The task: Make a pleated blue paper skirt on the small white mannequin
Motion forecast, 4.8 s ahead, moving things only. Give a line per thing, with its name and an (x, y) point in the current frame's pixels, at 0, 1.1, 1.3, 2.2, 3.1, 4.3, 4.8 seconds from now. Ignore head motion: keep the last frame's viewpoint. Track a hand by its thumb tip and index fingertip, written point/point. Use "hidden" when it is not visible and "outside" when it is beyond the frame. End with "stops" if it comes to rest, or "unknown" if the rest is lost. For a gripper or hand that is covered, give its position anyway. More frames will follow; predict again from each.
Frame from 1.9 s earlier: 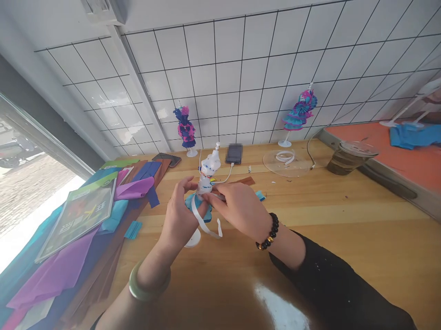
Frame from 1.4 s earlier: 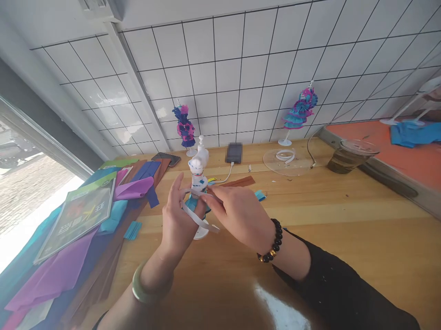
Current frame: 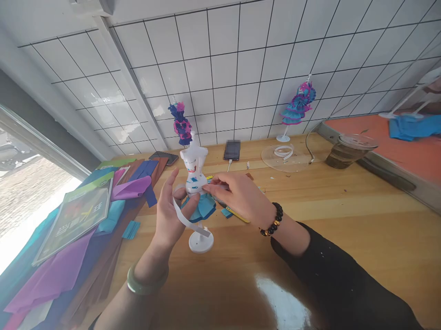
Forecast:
small white mannequin with blue skirt: (196, 186) (201, 190) (200, 191) (199, 191) (204, 182) (190, 185) (190, 185)
white tape backing strip: (182, 218) (172, 227) (173, 221) (163, 225) (207, 256) (212, 254) (215, 256)
left hand: (201, 195)/(177, 169) (194, 193)/(190, 173) (187, 185)/(199, 180) (177, 183)/(187, 175) (208, 214)/(222, 213) (191, 192)/(183, 171) (189, 192)/(186, 174)
right hand: (206, 186)/(213, 194) (202, 196)/(204, 193) (200, 196)/(202, 196) (199, 195)/(208, 200) (207, 186)/(214, 197) (209, 201)/(206, 195) (199, 203)/(210, 214)

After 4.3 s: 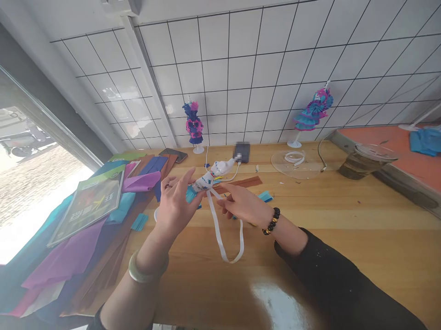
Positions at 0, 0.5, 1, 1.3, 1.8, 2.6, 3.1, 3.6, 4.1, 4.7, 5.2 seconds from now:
small white mannequin with blue skirt: (203, 182) (202, 182) (198, 178) (197, 178) (195, 177) (197, 177) (193, 176) (194, 175) (198, 178) stops
roll of white double-sided tape: hidden (215, 210) (215, 202) (199, 209) stops
white tape backing strip: (223, 252) (227, 254) (216, 262) (192, 255) stops
black thread snips: hidden hidden hidden hidden (241, 206) (208, 205) (213, 213) (218, 215) (224, 189) (207, 189) (205, 190)
yellow and black utility knife: (248, 218) (248, 218) (248, 218) (248, 218) hidden hidden (221, 221) (229, 221) hidden hidden hidden
left hand: (202, 190)/(197, 168) (201, 190)/(199, 171) (197, 187)/(193, 167) (195, 186)/(193, 167) (193, 185)/(190, 166) (194, 186)/(190, 166) (191, 184)/(186, 165) (190, 184)/(191, 172) (192, 187)/(195, 173) (188, 188)/(196, 174) (188, 187)/(194, 174)
right hand: (218, 200)/(215, 194) (210, 202)/(219, 213) (210, 212)/(228, 217) (222, 204)/(234, 213) (254, 213)/(245, 210) (196, 207)/(196, 206) (209, 219)/(211, 226) (217, 223)/(217, 220) (221, 192)/(231, 199) (205, 192)/(221, 197) (201, 194)/(222, 200)

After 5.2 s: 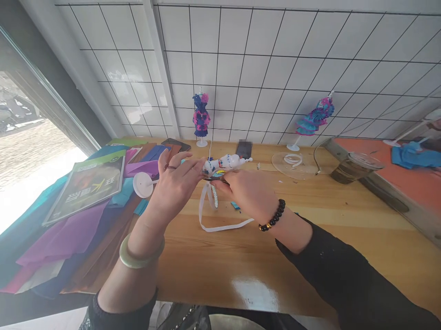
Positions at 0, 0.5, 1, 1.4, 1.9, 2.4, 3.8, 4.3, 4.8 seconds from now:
small white mannequin with blue skirt: (209, 168) (210, 168) (201, 161) (186, 153) (179, 149) (182, 153) (203, 169) (232, 190) (238, 206)
roll of white double-sided tape: (213, 194) (213, 194) (213, 194) (213, 194) (197, 207) (252, 191) hidden (348, 210) (348, 210)
white tape backing strip: (212, 229) (212, 229) (212, 229) (212, 229) (212, 229) (220, 239) (284, 236) stops
black thread snips: (216, 179) (215, 181) (216, 182) (224, 179) (197, 221) (258, 215) hidden hidden hidden
brown paper strip: hidden (215, 155) (211, 172) (205, 168) stops
left hand: (201, 174)/(208, 162) (201, 175)/(210, 164) (195, 169)/(199, 154) (184, 162)/(181, 147) (180, 160)/(173, 145) (184, 162)/(178, 148) (199, 166)/(205, 167) (229, 191)/(231, 184) (231, 202)/(236, 186)
right hand: (213, 182)/(231, 190) (213, 183)/(229, 189) (216, 185)/(228, 190) (229, 187)/(232, 180) (207, 219)/(205, 217) (265, 212)/(255, 208) unknown

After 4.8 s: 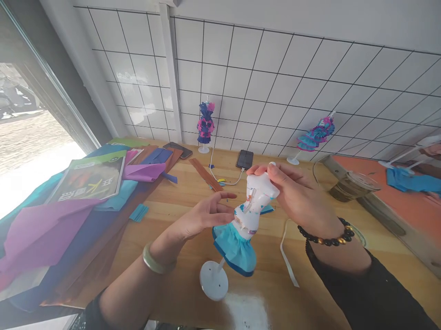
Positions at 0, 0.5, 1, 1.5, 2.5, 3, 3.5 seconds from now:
small white mannequin with blue skirt: (245, 225) (273, 168) (261, 169) stops
left hand: (234, 217)/(239, 199) (207, 181)/(210, 193) (217, 189)/(216, 209) (219, 193)/(219, 206) (221, 195)/(219, 207) (220, 195)/(219, 206) (220, 199)/(213, 215)
right hand: (270, 166)/(257, 173) (314, 126)/(298, 132) (274, 135)/(274, 139) (275, 135)/(274, 143) (263, 190)/(266, 187) (261, 190)/(264, 190) (261, 196)/(261, 191)

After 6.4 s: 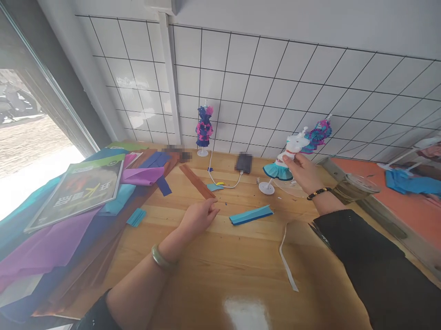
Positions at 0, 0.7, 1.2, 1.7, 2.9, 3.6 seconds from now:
folded light and dark blue paper strip: (251, 215) (251, 215) (251, 215) (251, 215) (250, 219) (208, 179)
left hand: (217, 210)/(217, 202) (216, 209)/(216, 201) (216, 208)/(217, 202) (220, 209)/(214, 208) (229, 219)/(229, 202) (200, 182)/(192, 177)
right hand: (284, 157)/(285, 161) (287, 157)/(294, 165) (297, 152)/(289, 163) (325, 161)/(308, 161) (262, 214)/(255, 203) (258, 214)/(251, 211)

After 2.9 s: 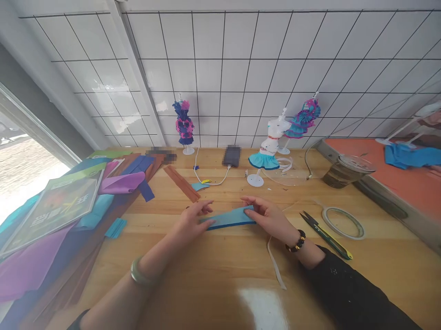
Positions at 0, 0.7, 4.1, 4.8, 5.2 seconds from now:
folded light and dark blue paper strip: (230, 218) (186, 179) (175, 176) stops
large purple paper sheet: (33, 266) (33, 266) (200, 243) (209, 252) (194, 249)
left hand: (213, 220)/(213, 201) (181, 183)/(174, 178) (279, 316)/(274, 288) (163, 250)/(165, 228) (161, 254)/(161, 232)
right hand: (246, 211)/(240, 199) (243, 211)/(237, 208) (247, 210)/(237, 218) unknown

